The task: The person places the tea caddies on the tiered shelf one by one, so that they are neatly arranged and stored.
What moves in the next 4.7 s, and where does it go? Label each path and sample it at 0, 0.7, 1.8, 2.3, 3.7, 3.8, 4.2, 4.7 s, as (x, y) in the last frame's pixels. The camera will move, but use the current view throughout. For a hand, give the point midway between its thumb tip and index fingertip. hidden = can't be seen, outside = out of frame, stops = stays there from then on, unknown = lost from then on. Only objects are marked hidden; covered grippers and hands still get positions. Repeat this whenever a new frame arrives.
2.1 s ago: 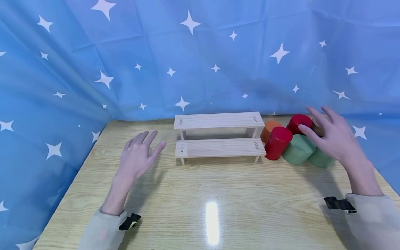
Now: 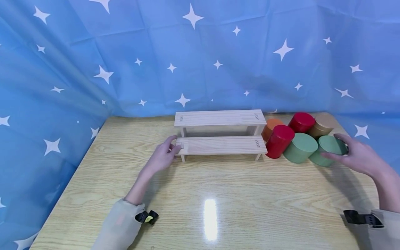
green round tea caddy: (327, 150) (332, 147) (339, 126) (308, 125) (222, 139) (220, 140) (209, 141) (199, 140)
right hand: (335, 144) (342, 140) (354, 117) (317, 117) (225, 134) (222, 134) (210, 135) (201, 134)

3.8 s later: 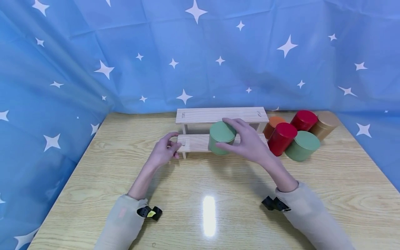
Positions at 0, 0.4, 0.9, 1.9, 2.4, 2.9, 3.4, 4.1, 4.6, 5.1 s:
green round tea caddy: (222, 138) (211, 138) (201, 137) (199, 135) stops
right hand: (225, 132) (212, 133) (203, 132) (201, 129) (216, 124) (238, 123) (258, 119) (293, 119) (309, 122) (314, 131)

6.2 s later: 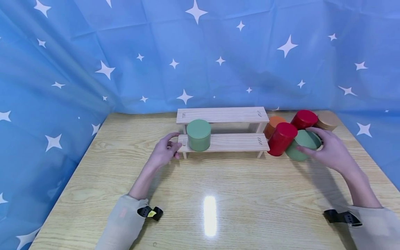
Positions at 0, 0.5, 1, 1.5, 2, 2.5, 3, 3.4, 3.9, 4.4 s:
green round tea caddy: (304, 145) (311, 138) (322, 131) (318, 129) (291, 131) (258, 134) (239, 138) (231, 137) (226, 135) (227, 135)
right hand: (307, 139) (317, 132) (329, 125) (327, 124) (298, 127) (263, 130) (241, 134) (232, 131) (228, 129) (229, 127)

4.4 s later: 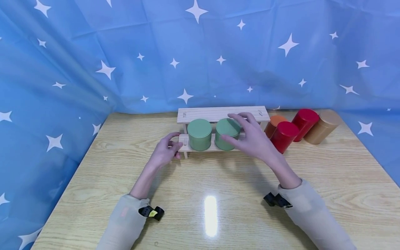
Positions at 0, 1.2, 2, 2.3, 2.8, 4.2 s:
red tall tea caddy: (284, 137) (284, 137) (283, 138) (283, 138) (285, 134) (266, 132)
right hand: (230, 127) (272, 124) (290, 130) (289, 131) (294, 128) (272, 124)

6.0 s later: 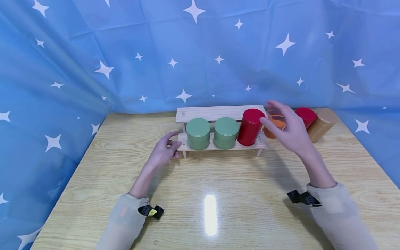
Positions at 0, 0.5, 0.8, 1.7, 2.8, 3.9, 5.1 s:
gold tall tea caddy: (321, 124) (321, 124) (321, 124) (318, 125) (328, 119) (331, 97) (246, 89)
right hand: (270, 112) (294, 107) (309, 109) (327, 116) (343, 109) (347, 92) (259, 81)

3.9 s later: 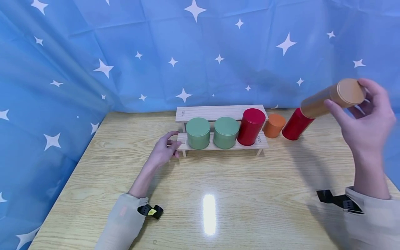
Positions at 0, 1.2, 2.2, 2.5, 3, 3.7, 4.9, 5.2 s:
gold tall tea caddy: (332, 98) (248, 89) (202, 98) (200, 99) (196, 98) stops
right hand: (347, 92) (260, 81) (208, 91) (204, 92) (199, 92) (207, 93) (260, 86) (270, 91)

